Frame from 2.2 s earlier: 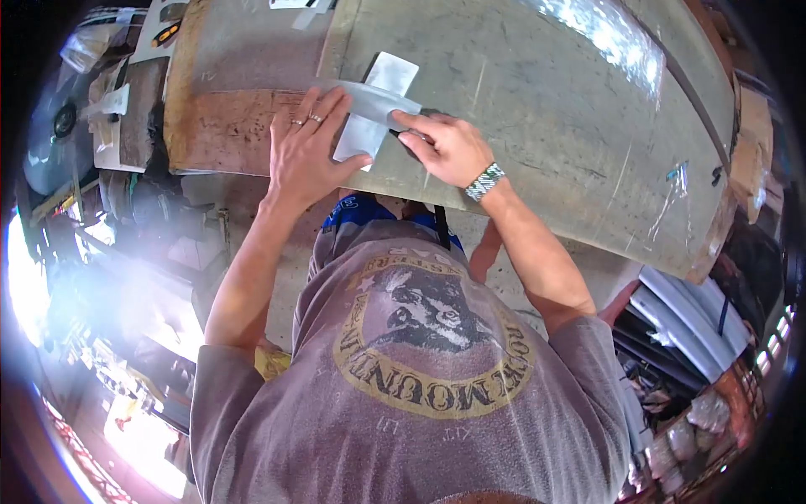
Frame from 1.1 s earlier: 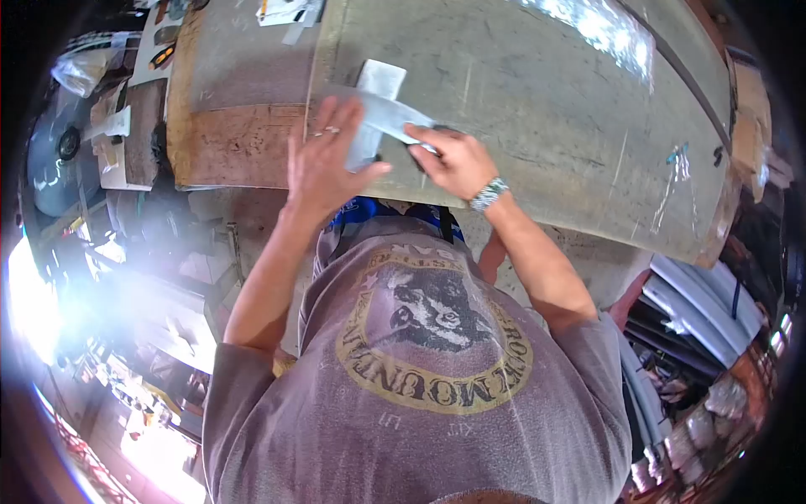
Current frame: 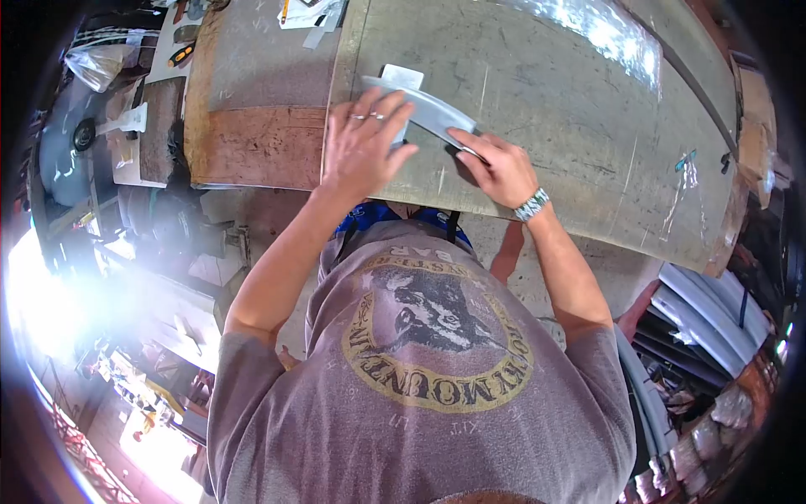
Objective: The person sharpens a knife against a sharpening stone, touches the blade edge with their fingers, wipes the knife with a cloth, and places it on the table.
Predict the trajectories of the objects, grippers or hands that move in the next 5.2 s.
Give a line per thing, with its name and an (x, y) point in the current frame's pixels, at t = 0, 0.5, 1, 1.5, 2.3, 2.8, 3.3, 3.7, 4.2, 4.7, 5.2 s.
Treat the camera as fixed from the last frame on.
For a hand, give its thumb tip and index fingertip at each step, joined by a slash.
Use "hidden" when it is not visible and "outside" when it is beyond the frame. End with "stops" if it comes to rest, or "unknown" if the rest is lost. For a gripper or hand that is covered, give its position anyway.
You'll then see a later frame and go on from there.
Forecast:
steel cleaver-style kitchen knife: (435, 116) (431, 106) (417, 103) (382, 105) (372, 112) (602, 151) (487, 130) (497, 126) (488, 102) (505, 110) (479, 91)
rectangular pale grey sharpening stone: (394, 116) (394, 116) (394, 116) (394, 116) (394, 116) (416, 106) (456, 100) stops
left hand: (412, 149)/(406, 105) (421, 145)/(403, 96) (420, 140)/(394, 94) (386, 148)/(356, 106) (361, 155)/(337, 113) (412, 148)/(385, 112) (441, 137)/(451, 88) (464, 158)/(475, 106) (465, 144)/(464, 87) (489, 153)/(484, 94) (476, 139)/(465, 86)
right hand: (464, 157)/(452, 132) (450, 142)/(442, 124) (448, 134)/(438, 118) (418, 134)/(407, 118) (411, 139)/(399, 123) (584, 190)/(596, 168) (494, 184)/(503, 161) (510, 172)/(510, 151) (508, 146)/(505, 127) (524, 152)/(521, 133) (499, 133)/(495, 114)

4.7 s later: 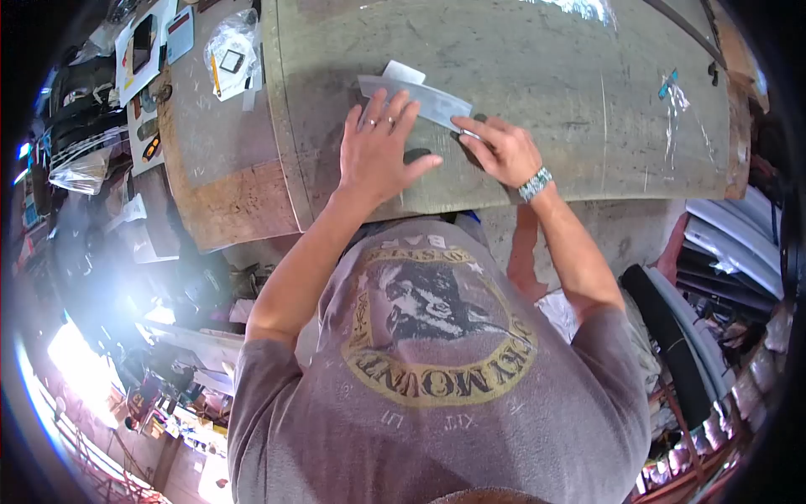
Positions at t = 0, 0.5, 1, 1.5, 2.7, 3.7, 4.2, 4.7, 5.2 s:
steel cleaver-style kitchen knife: (431, 106) (398, 98) (377, 107) (422, 104) (450, 115) (450, 116) (431, 119) (385, 109) (418, 98)
left hand: (427, 155)/(402, 100) (410, 147)/(383, 99) (391, 150)/(359, 106) (434, 151)/(411, 103) (452, 162)/(431, 115) (450, 166)/(423, 112) (447, 161)/(420, 116) (397, 154)/(360, 113) (431, 146)/(396, 100)
right hand: (468, 139)/(459, 122) (433, 130)/(423, 113) (413, 130)/(402, 116) (458, 133)/(451, 117) (482, 150)/(475, 132) (480, 152)/(474, 132) (459, 156)/(454, 137) (427, 132)/(419, 117) (448, 124)/(439, 108)

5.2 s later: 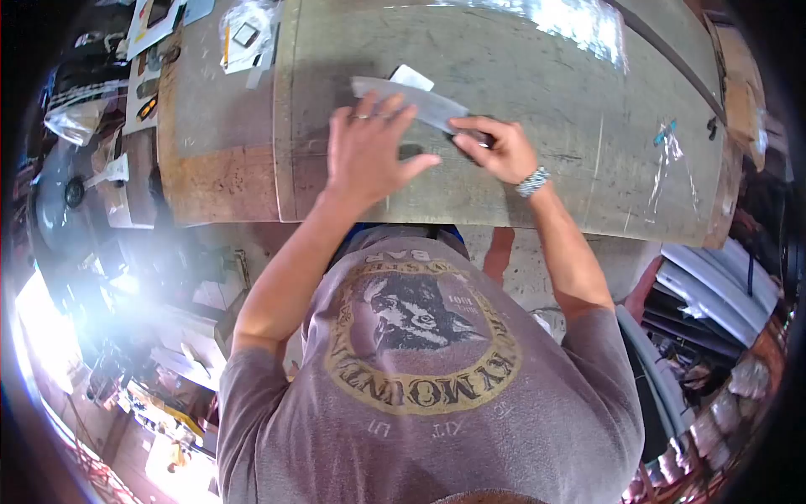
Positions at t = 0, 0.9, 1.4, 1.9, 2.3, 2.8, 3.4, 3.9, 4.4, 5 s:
steel cleaver-style kitchen knife: (424, 107) (381, 105) (381, 111) (463, 122) (466, 130) (419, 121) (458, 134) (417, 120) (435, 115) (385, 108)
left hand: (429, 156)/(402, 105) (395, 151)/(370, 107) (389, 156)/(363, 111) (459, 172)/(439, 118) (464, 176)/(441, 124) (415, 158)/(388, 112) (445, 168)/(418, 119) (418, 153)/(392, 109) (431, 157)/(415, 111) (399, 151)/(380, 105)
right hand: (449, 137)/(442, 120) (419, 134)/(412, 118) (419, 137)/(411, 123) (480, 156)/(476, 140) (483, 164)/(480, 148) (443, 158)/(439, 144) (478, 172)/(475, 158) (446, 157)/(444, 143) (459, 152)/(455, 130) (417, 137)/(410, 121)

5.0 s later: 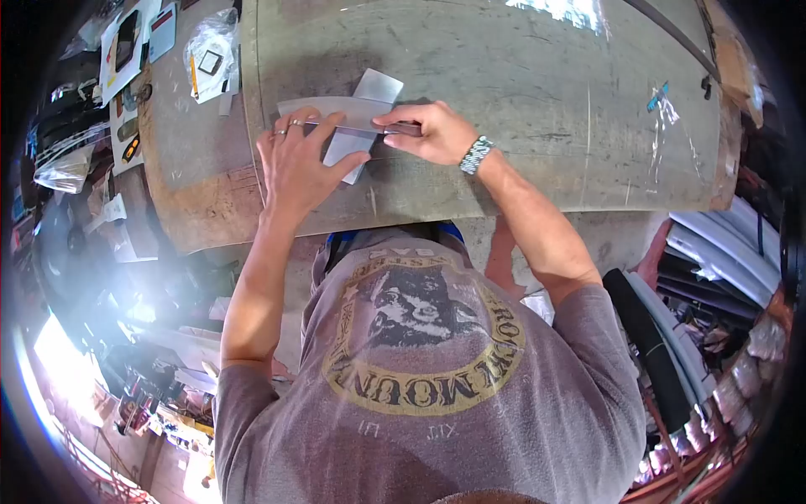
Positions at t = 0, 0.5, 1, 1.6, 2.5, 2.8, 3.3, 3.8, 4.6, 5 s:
steel cleaver-style kitchen knife: (353, 116) (397, 106) (350, 79) (281, 115) (320, 134) (341, 136) (343, 125) (331, 137) (332, 146) (334, 129)
left hand: (373, 158)/(348, 114) (402, 155)/(371, 107) (260, 188)/(256, 169) (238, 121)/(288, 62) (267, 65)/(295, 47) (309, 98)/(304, 51) (333, 132)/(314, 57) (289, 76)/(289, 41) (332, 185)/(338, 82) (301, 104)/(310, 51)
right hand: (390, 141)/(382, 125) (437, 135)/(426, 119) (390, 124)/(368, 110) (343, 157)/(303, 164) (369, 173)/(336, 191) (379, 161)/(339, 183) (383, 162)/(341, 186) (374, 180)/(337, 208) (365, 184)/(318, 205) (372, 176)/(325, 203)

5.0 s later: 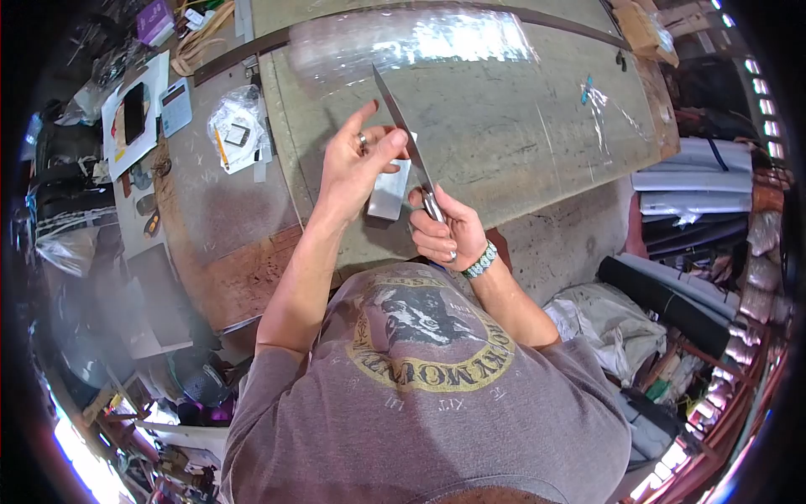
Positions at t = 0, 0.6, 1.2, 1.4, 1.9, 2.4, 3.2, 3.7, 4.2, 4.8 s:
steel cleaver-style kitchen knife: (413, 154) (395, 161) (426, 183) (446, 194) (440, 189) (439, 181) (434, 182) (420, 179) (415, 172) (415, 192)
left hand: (401, 133)/(375, 106) (371, 113)/(371, 98) (391, 146)/(397, 140) (377, 135)/(355, 115) (405, 163)/(400, 103) (411, 158)/(415, 145) (401, 147)/(399, 141) (394, 157)/(391, 149) (385, 147)/(381, 139) (388, 168)/(382, 160)
right hand: (440, 184)/(419, 203) (432, 191)/(408, 209) (458, 212)/(442, 214) (462, 219)/(467, 231) (453, 206)/(464, 214) (458, 197)/(466, 201) (448, 190)/(456, 190) (438, 195)/(448, 197) (436, 194)/(450, 194) (432, 208)/(448, 208)

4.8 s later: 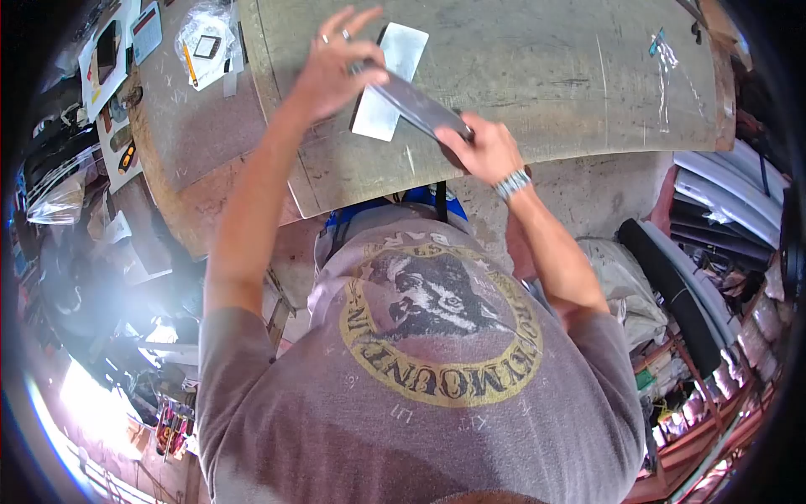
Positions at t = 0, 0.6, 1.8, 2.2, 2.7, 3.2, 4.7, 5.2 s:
steel cleaver-style kitchen knife: (418, 110) (412, 132) (410, 134) (408, 121) (398, 100) (406, 130) (401, 131) (379, 84)
left hand: (383, 76)/(375, 65) (384, 105)/(365, 91) (377, 101)/(361, 76) (377, 98)/(364, 75) (371, 75)/(357, 53) (373, 90)/(361, 70) (374, 99)/(363, 80) (354, 67)/(341, 43)
right hand: (439, 132)/(461, 135) (429, 152)/(450, 151) (424, 149)/(447, 147) (428, 150)/(450, 149) (418, 129)/(441, 128) (420, 157)/(440, 153) (416, 163)/(434, 159) (395, 111)/(424, 111)

